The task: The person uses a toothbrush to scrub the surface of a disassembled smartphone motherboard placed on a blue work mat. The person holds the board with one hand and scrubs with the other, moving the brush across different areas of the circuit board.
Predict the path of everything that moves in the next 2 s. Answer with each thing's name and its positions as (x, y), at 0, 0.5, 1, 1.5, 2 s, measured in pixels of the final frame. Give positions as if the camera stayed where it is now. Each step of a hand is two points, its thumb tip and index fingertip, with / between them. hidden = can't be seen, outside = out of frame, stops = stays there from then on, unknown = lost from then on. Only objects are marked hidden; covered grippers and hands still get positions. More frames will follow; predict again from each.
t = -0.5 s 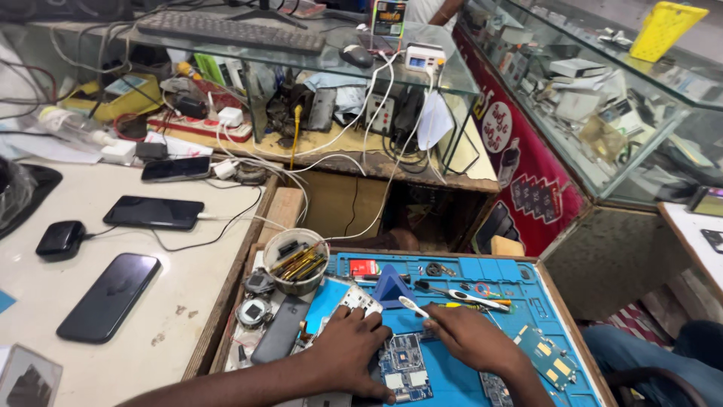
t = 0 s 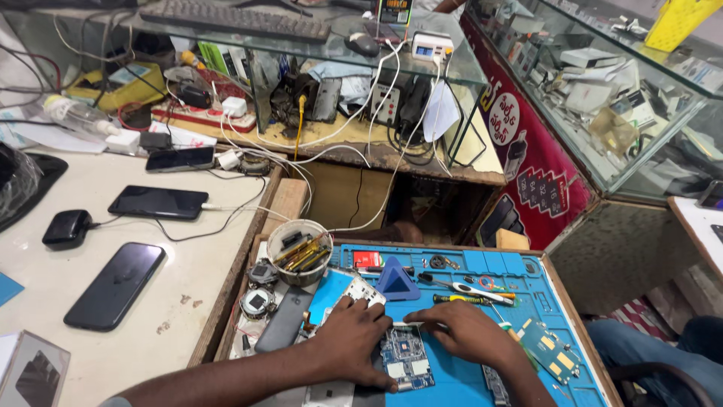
white toothbrush: (413, 324) (423, 326) (417, 339) (420, 328) (419, 336)
right hand: (433, 333)/(410, 317) (427, 337)/(412, 326) (424, 347)/(411, 338) stops

